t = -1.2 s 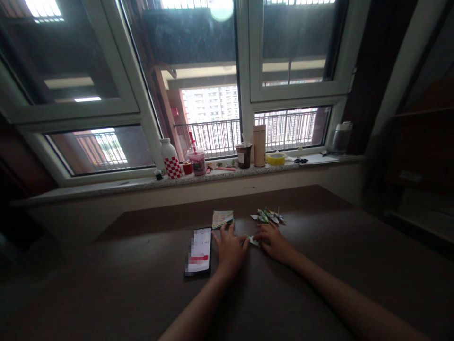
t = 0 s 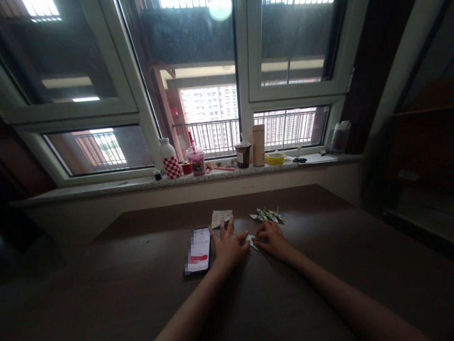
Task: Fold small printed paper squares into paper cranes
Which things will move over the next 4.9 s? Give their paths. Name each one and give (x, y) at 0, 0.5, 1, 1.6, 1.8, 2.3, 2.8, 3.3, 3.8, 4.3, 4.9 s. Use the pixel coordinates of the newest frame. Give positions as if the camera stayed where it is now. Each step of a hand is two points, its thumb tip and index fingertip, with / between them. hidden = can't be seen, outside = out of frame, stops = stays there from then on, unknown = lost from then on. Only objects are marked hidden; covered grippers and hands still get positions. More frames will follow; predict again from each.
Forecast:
left hand: (250, 242)/(248, 232) (250, 241)/(247, 229) (248, 241)/(245, 229) (246, 243)/(249, 240) stops

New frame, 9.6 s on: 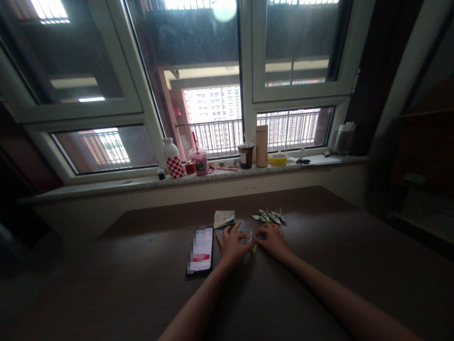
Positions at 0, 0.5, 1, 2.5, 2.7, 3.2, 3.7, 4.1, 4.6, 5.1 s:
left hand: (254, 242)/(251, 241) (254, 248)/(249, 241) (255, 250)/(250, 242) (250, 236)/(250, 237) (251, 237)/(251, 237) (246, 232)/(248, 232) (247, 235)/(248, 233) (248, 239)/(249, 236) (250, 241)/(249, 237) (249, 243)/(248, 242)

